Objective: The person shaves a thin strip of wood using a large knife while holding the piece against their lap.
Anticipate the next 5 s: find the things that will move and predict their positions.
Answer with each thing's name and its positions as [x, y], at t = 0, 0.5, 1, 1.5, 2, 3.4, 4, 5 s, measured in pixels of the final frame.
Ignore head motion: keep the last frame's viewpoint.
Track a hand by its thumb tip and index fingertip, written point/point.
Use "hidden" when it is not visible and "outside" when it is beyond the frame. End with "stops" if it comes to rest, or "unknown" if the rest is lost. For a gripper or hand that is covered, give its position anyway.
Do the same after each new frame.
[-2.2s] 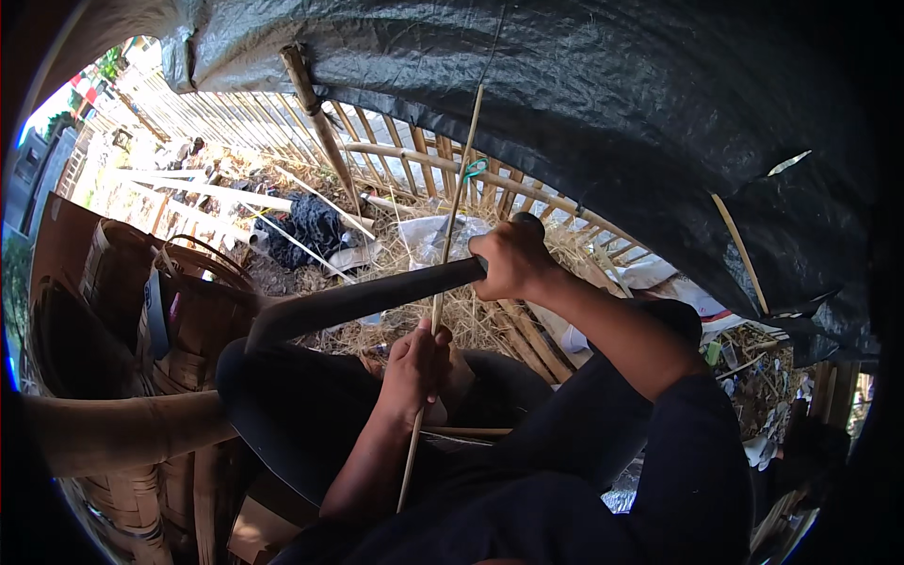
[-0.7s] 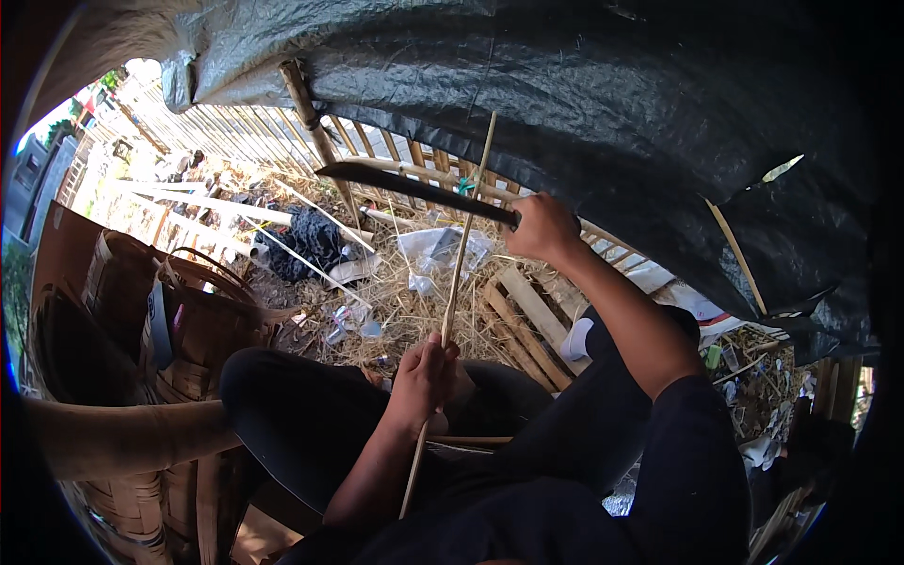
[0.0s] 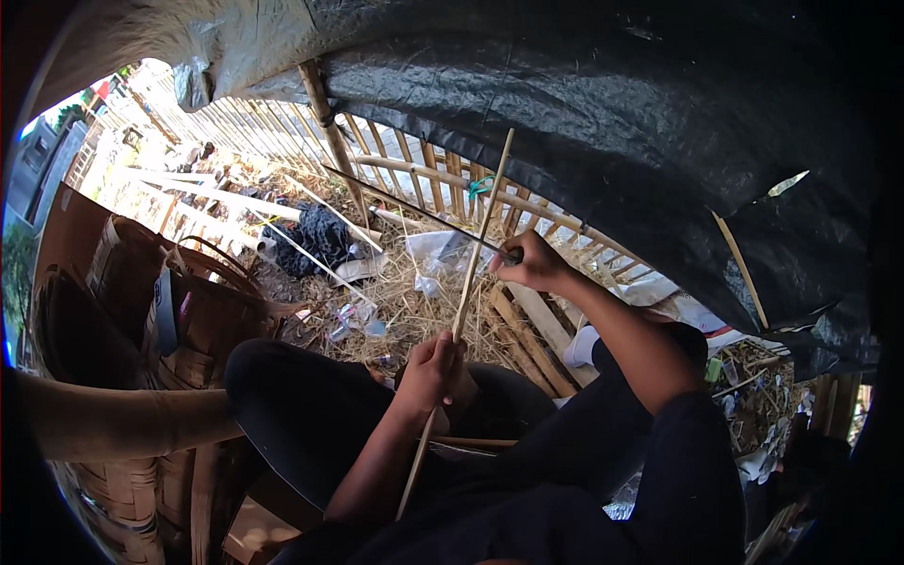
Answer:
large dark machete knife: [424, 213] [476, 205] [425, 295] [420, 312] [414, 313] [530, 180] [458, 216] [455, 229]
thin bamboo strip: [459, 325] [472, 326] [451, 343] [450, 346] [456, 341] [446, 344] [446, 338] [455, 332]
left hand: [446, 327]/[461, 353] [459, 325]/[473, 350] [442, 307]/[466, 321] [451, 314]/[454, 338] [454, 316]/[467, 344] [443, 323]/[444, 361] [442, 320]/[450, 357] [445, 325]/[445, 364]
right hand: [497, 270]/[499, 266] [482, 262]/[500, 268] [470, 344]/[469, 329] [499, 314]/[500, 296] [502, 315]/[510, 309] [532, 226]/[543, 226] [508, 262]/[512, 255] [504, 246]/[536, 278]

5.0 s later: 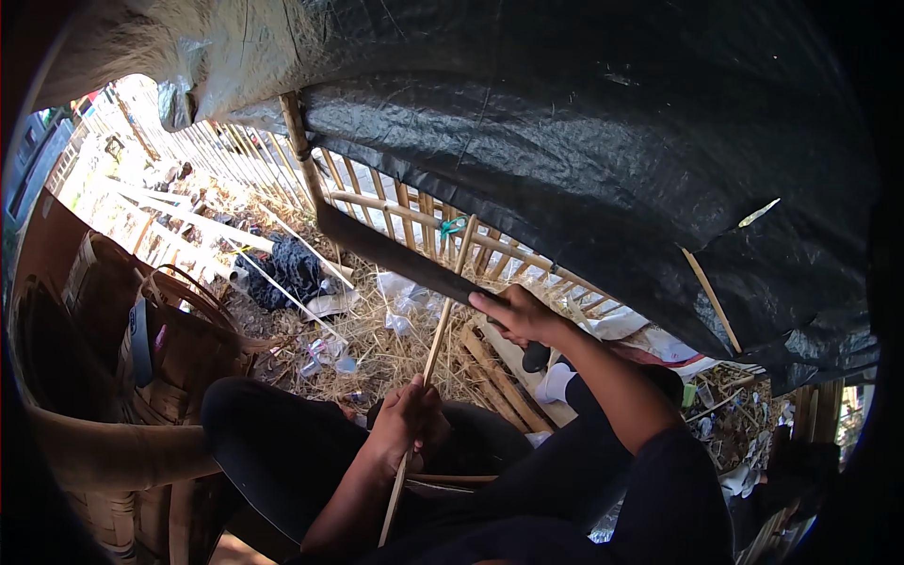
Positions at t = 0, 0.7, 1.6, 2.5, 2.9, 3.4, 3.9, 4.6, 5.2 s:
large dark machete knife: [428, 273] [472, 232] [427, 282] [404, 306] [404, 304] [436, 269] [424, 276] [444, 253] [448, 246]
left hand: [418, 369]/[419, 406] [427, 383]/[429, 423] [428, 379]/[429, 413] [406, 375]/[411, 402] [403, 374]/[409, 404] [416, 378]/[419, 411] [408, 377]/[414, 409] [420, 376]/[426, 408] [413, 377]/[417, 410]
right hand: [476, 290]/[507, 321] [503, 263]/[523, 302] [470, 295]/[494, 308] [456, 320]/[485, 343] [453, 322]/[484, 343] [471, 307]/[496, 341] [460, 303]/[488, 335] [479, 283]/[490, 314] [485, 271]/[507, 306]

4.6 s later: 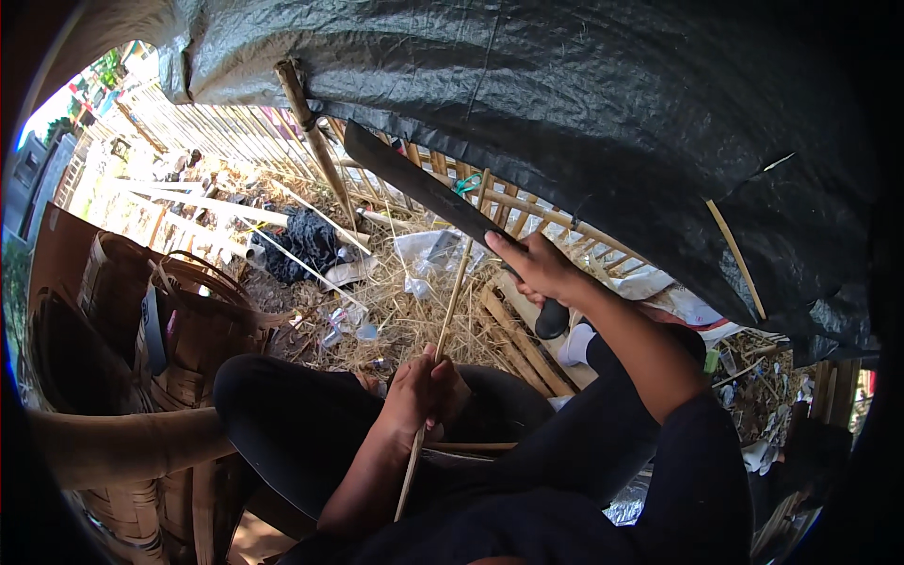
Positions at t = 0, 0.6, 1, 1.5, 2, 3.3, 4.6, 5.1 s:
large dark machete knife: [452, 209] [455, 201] [441, 222] [403, 282] [402, 256] [462, 158] [455, 186] [437, 199]
thin bamboo strip: [442, 343] [438, 342] [434, 340] [428, 348] [423, 343] [444, 335] [439, 330] [437, 325]
left hand: [431, 340]/[438, 375] [425, 342]/[429, 377] [420, 339]/[428, 375] [417, 338]/[428, 370] [408, 331]/[435, 360] [426, 345]/[442, 384] stops
right hand: [490, 238]/[504, 272] [496, 226]/[522, 262] [479, 253]/[505, 290] [451, 307]/[484, 324] [450, 281]/[482, 324] [496, 174]/[504, 218] [494, 208]/[522, 249] [480, 227]/[506, 265]

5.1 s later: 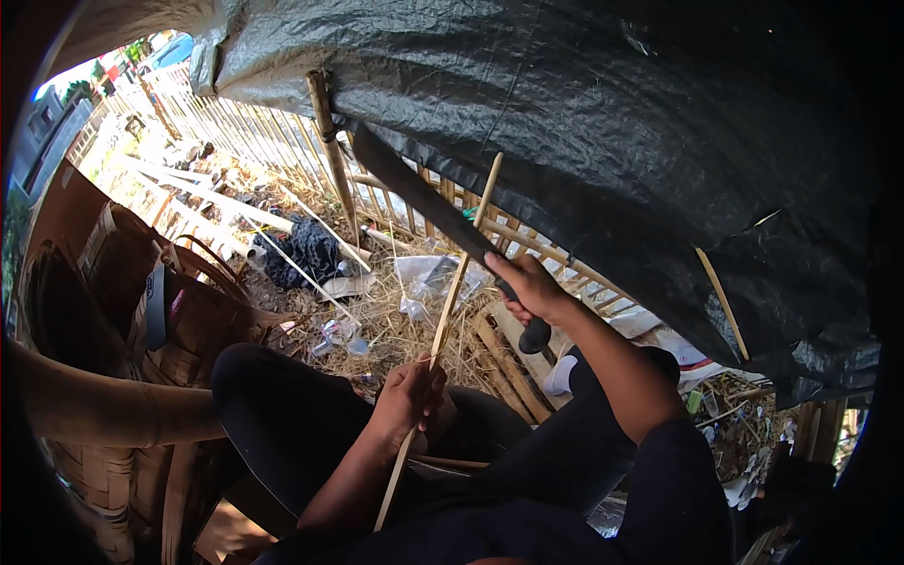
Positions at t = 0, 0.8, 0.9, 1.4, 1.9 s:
large dark machete knife: [452, 225] [425, 251] [439, 227] [425, 249] [424, 251]
right hand: [489, 254]/[508, 291] [474, 271]/[499, 303] [488, 247]/[514, 282] [472, 278]/[496, 313] [479, 267]/[495, 289]

